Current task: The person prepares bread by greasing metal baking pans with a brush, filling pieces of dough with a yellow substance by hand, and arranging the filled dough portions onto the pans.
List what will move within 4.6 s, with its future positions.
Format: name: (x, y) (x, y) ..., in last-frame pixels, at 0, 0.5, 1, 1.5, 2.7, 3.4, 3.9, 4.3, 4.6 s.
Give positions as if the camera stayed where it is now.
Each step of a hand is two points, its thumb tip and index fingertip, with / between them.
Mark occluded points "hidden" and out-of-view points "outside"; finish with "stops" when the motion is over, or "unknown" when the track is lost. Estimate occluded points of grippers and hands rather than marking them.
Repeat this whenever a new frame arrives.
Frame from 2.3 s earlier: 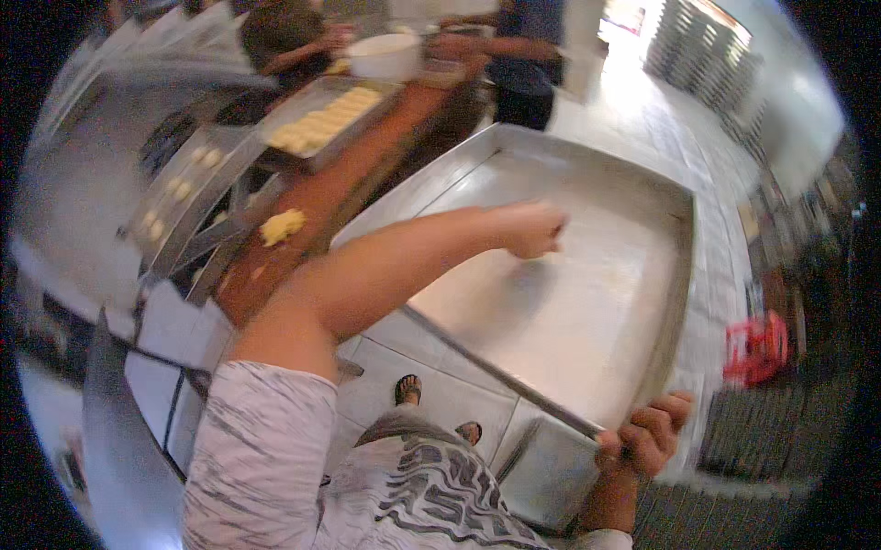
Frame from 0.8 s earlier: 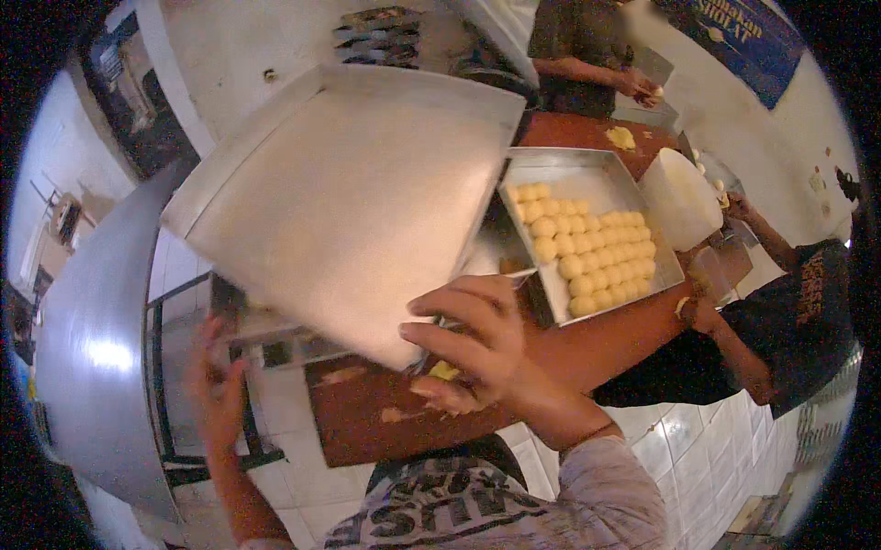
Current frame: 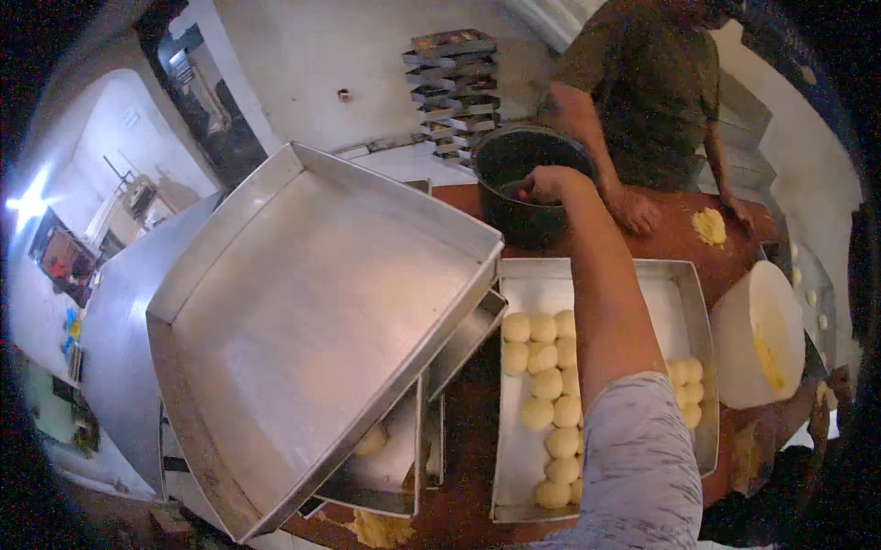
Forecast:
large metal baking pan: (310, 330) (310, 330) (301, 351) (313, 342) (297, 357) stops
red-handled pastry brush: (523, 194) (560, 88) (295, 469) (282, 289) (136, 297) hidden hidden hidden hidden
dough ball: (542, 357) (542, 357) (542, 357) (542, 357) (542, 357) (542, 357) (547, 384) (443, 524) (330, 538)
left hand: (206, 526)/(199, 522) (205, 511)/(198, 506) (206, 457)/(189, 418) (230, 474)/(204, 436) (225, 467)/(204, 437) (219, 524)/(194, 510) (255, 533)/(262, 520) outside/(326, 549) outside/(329, 540)
right hand: (533, 193)/(526, 187) (572, 74)/(556, 72) (294, 453)/(290, 431) (275, 320)/(291, 310) (136, 327)/(150, 305) (507, 171)/(528, 174) (541, 397)/(544, 380) outside/(432, 539) (410, 546)/(406, 530)

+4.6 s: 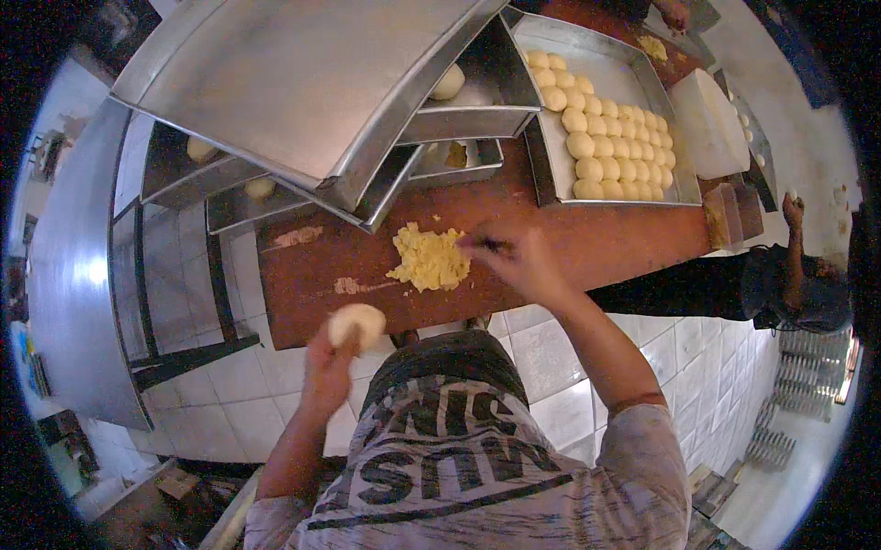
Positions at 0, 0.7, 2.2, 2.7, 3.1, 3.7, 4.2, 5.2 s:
dough ball: (357, 326) (424, 271) (462, 272) (470, 283) (443, 321) (391, 291) (316, 60) hidden
left hand: (363, 339)/(360, 320) (441, 274)/(430, 255) (466, 238)/(490, 243) (479, 259)/(473, 253) (456, 282)/(456, 283) (449, 289)/(409, 270) (149, 142)/(160, 99) unknown
right hand: (472, 269)/(459, 249) (502, 263)/(488, 254) (519, 289)/(514, 277) (515, 273)/(505, 258) (504, 323)/(480, 316) (462, 310)/(444, 275) (298, 73)/outside (714, 224)/(716, 223)

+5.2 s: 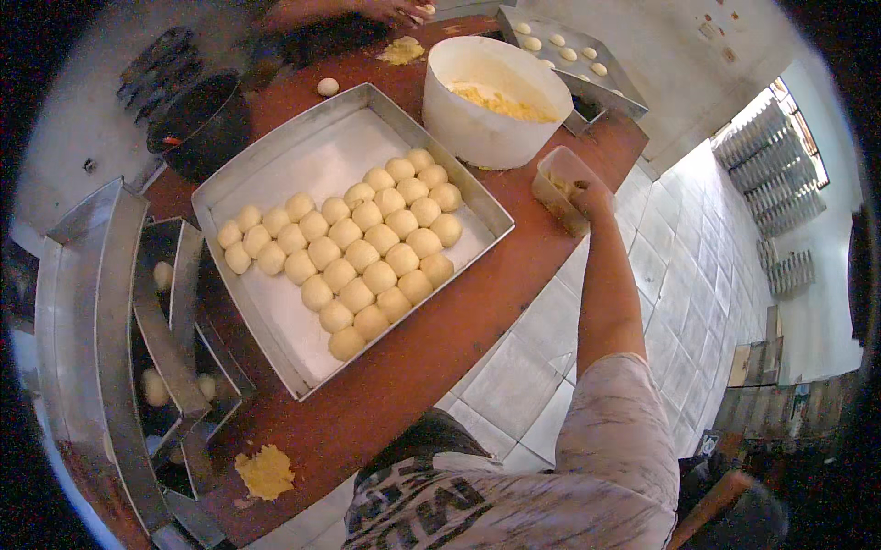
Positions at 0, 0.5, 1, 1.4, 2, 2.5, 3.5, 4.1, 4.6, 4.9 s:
thin yellow-brown slice: hidden hidden hidden hidden hidden (273, 182) (140, 486) (143, 492) hidden hidden
small yellow-brown scrap: hidden hidden hidden hidden hidden hidden (136, 516) (369, 472) (392, 407) (386, 391)
right hand: (575, 192)/(578, 187) (578, 171)/(577, 173) (566, 192)/(573, 185) (576, 180)/(583, 179) (580, 173)/(591, 172) (279, 165)/(285, 172) (134, 524)/(129, 507) (365, 464)/(370, 453) (395, 396)/(401, 376) (513, 396)/(493, 388)

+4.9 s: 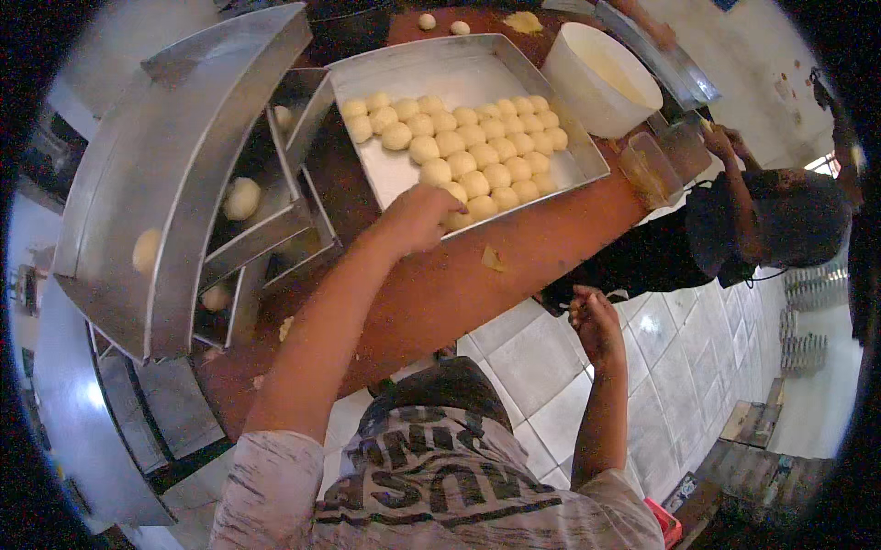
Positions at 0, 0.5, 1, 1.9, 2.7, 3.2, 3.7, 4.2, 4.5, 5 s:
dough ball: (457, 219) (419, 171) (288, 415) (316, 327) (299, 371) (322, 380) (297, 422) (267, 371) (268, 407) (195, 156)
left hand: (446, 225)/(460, 210) (423, 190)/(443, 149) (293, 415)/(290, 402) (316, 348)/(309, 318) (261, 349)/(290, 339) (290, 348)/(318, 346) (223, 371)/(291, 317) (305, 359)/(268, 334) (310, 393)/(239, 349) (107, 396)/(93, 379)
right hand: (597, 296)/(577, 290) (598, 378)/(611, 368) (376, 330)/(357, 314) (343, 333)/(325, 315) (326, 375)/(299, 364) (325, 377)/(301, 357) (329, 425)/(311, 420) (307, 358)/(285, 336) (286, 442)/(226, 431) (199, 158)/(189, 139)

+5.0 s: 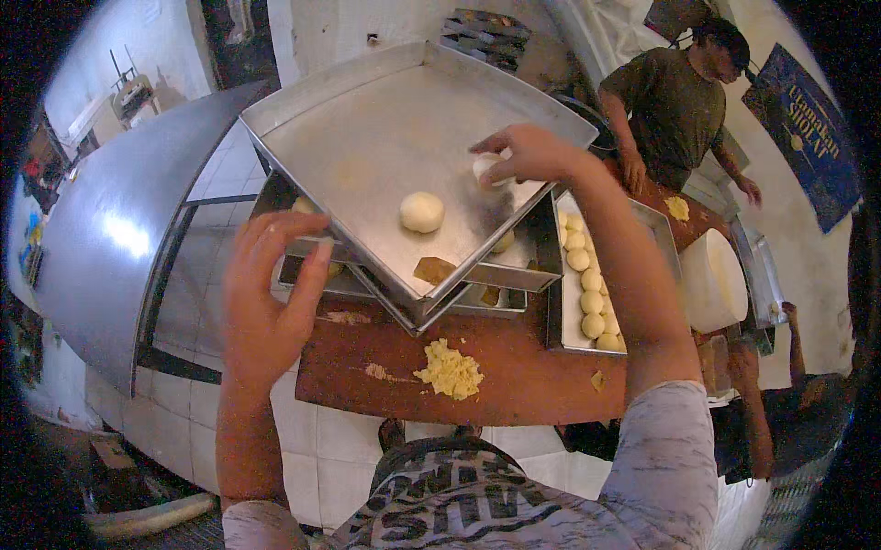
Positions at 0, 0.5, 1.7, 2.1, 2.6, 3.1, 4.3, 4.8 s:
dough ball: (593, 326) (593, 326) (392, 390) (466, 359) (468, 360) (482, 374) (450, 354) (611, 101)
left hand: (319, 251)/(317, 222) (458, 214)/(438, 201) (406, 392)/(398, 372) (477, 357)/(468, 341) (481, 375)/(472, 335) (496, 365)/(489, 354) (498, 353)/(472, 336) (467, 366)/(454, 341)
right hand: (494, 173)/(486, 152) (624, 160)/(619, 153) (496, 395)/(478, 380) (504, 364)/(501, 351) (492, 370)/(491, 331) (505, 370)/(497, 349) (503, 365)/(498, 345) (616, 103)/(624, 84)

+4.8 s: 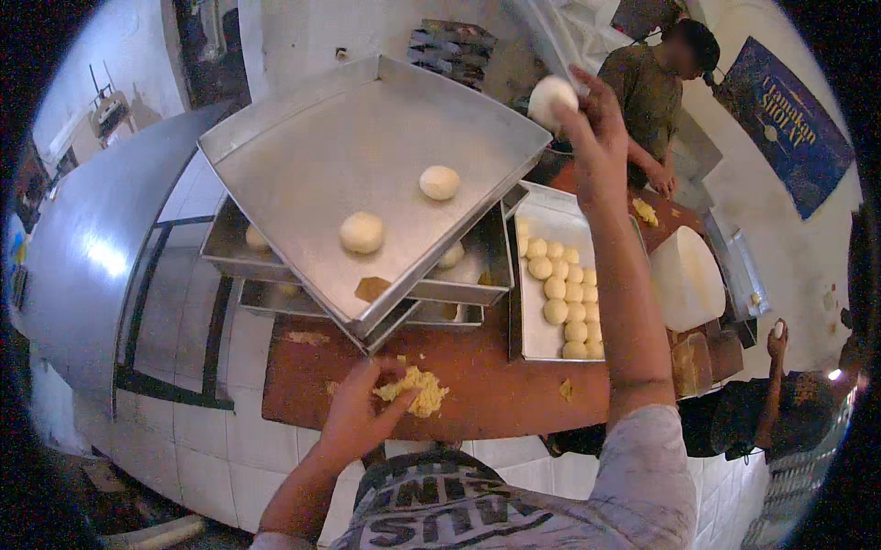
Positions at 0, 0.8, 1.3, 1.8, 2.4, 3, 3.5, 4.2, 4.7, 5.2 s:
dough ball: (552, 103) (491, 151) stops
dough ball: (555, 312) (555, 312) (460, 404) (361, 393) (441, 359) (420, 387) (432, 397) (434, 406) (420, 407) (291, 188)
left hand: (414, 396)/(399, 370) (359, 416)/(359, 410) (450, 412)/(442, 379) (375, 405)/(368, 388) (438, 386)/(440, 348) (403, 351)/(422, 357) (420, 364)/(436, 369) (383, 350)/(448, 334) (447, 410)/(417, 369) (366, 408)/(352, 389)
right hand: (558, 105)/(569, 81) (573, 247)/(575, 243) (488, 390)/(473, 372) (451, 400)/(432, 384) (454, 381)/(448, 361) (444, 410)/(437, 397) (458, 401)/(459, 388) (452, 409)/(449, 398) (428, 429)/(399, 406) (291, 168)/(290, 138)

